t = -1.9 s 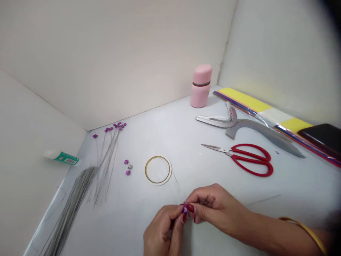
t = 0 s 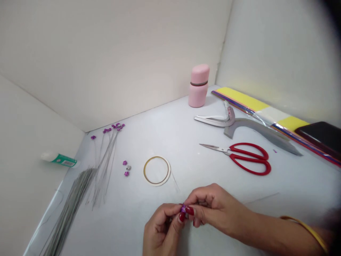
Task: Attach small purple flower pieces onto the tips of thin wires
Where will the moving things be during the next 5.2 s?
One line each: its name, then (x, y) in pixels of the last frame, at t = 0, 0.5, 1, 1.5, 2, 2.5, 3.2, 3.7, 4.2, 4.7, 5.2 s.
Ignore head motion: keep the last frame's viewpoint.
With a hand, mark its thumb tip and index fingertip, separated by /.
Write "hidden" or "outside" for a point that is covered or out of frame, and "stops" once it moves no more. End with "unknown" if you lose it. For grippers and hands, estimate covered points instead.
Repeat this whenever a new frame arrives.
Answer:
right hand: (187, 210)/(186, 218) (187, 209)/(184, 208) (185, 212)/(189, 212) (185, 212)/(190, 210) (187, 213)/(189, 210) (187, 213)/(189, 209) (186, 212)/(186, 208) (187, 216)/(186, 208) (185, 212)/(186, 207) (189, 204)/(191, 206) (191, 198)/(190, 200)

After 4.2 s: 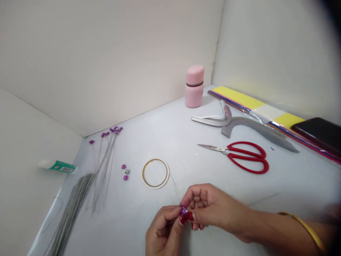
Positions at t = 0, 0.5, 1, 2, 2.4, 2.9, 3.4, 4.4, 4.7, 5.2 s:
small purple flower piece: (184, 210) (181, 209) (182, 211) (136, 195) (152, 206) (162, 211) (175, 217) (178, 218) stops
thin silver wire: (249, 204) (249, 204) (249, 204) outside outside (228, 189) (250, 204) (250, 201) (250, 200) (247, 201)
left hand: (184, 217)/(183, 213) (183, 211)/(181, 209) (182, 212)/(181, 209) (132, 198)/(136, 191) (150, 208)/(153, 203) (164, 212)/(165, 211) (176, 216)/(175, 213) (181, 219)/(178, 217) stops
right hand: (184, 215)/(185, 209) (187, 206)/(190, 209) (189, 200)/(189, 202) (204, 201)/(193, 204) (229, 191)/(225, 202) (182, 200)/(183, 210) (196, 216)/(195, 226) (198, 220)/(192, 227) (198, 221)/(193, 228) (198, 223)/(193, 230)

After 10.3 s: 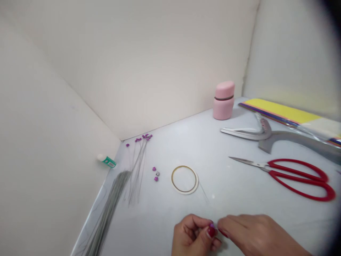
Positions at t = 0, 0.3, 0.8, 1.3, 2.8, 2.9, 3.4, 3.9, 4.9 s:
thin silver wire: (296, 224) (304, 223) stops
left hand: (214, 226)/(212, 229) (216, 227)/(213, 228) (216, 224)/(212, 224) (212, 222)/(210, 219) (211, 220)/(211, 218) (211, 220)/(211, 218) (210, 220)/(211, 219) (215, 225)/(212, 222) (216, 226)/(213, 227)

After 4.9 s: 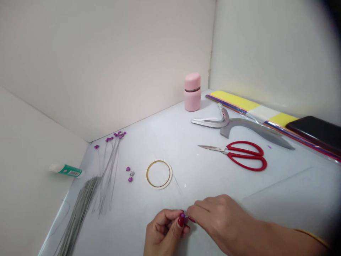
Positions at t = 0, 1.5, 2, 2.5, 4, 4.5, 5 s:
thin silver wire: (251, 194) (252, 192) (252, 191) (252, 191) (248, 197) (246, 198) (246, 198)

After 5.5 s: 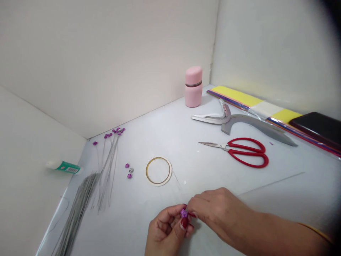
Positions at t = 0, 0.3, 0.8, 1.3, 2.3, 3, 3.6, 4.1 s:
thin silver wire: (247, 192) (247, 194) (247, 194) (247, 195) (250, 194) (254, 201) (253, 195) (255, 200)
left hand: (189, 218)/(185, 209) (191, 220)/(186, 212) (191, 218)/(187, 214) (189, 217)/(187, 215) (189, 215)/(188, 213) (186, 216)/(181, 205) (180, 212)/(182, 207) (180, 215)/(180, 207)
right hand: (201, 214)/(197, 220) (202, 218)/(196, 224) (203, 219)/(197, 226) (200, 219)/(196, 225) (201, 219)/(197, 226) (193, 210)/(189, 217) (194, 210)/(193, 219) (195, 208)/(191, 217)

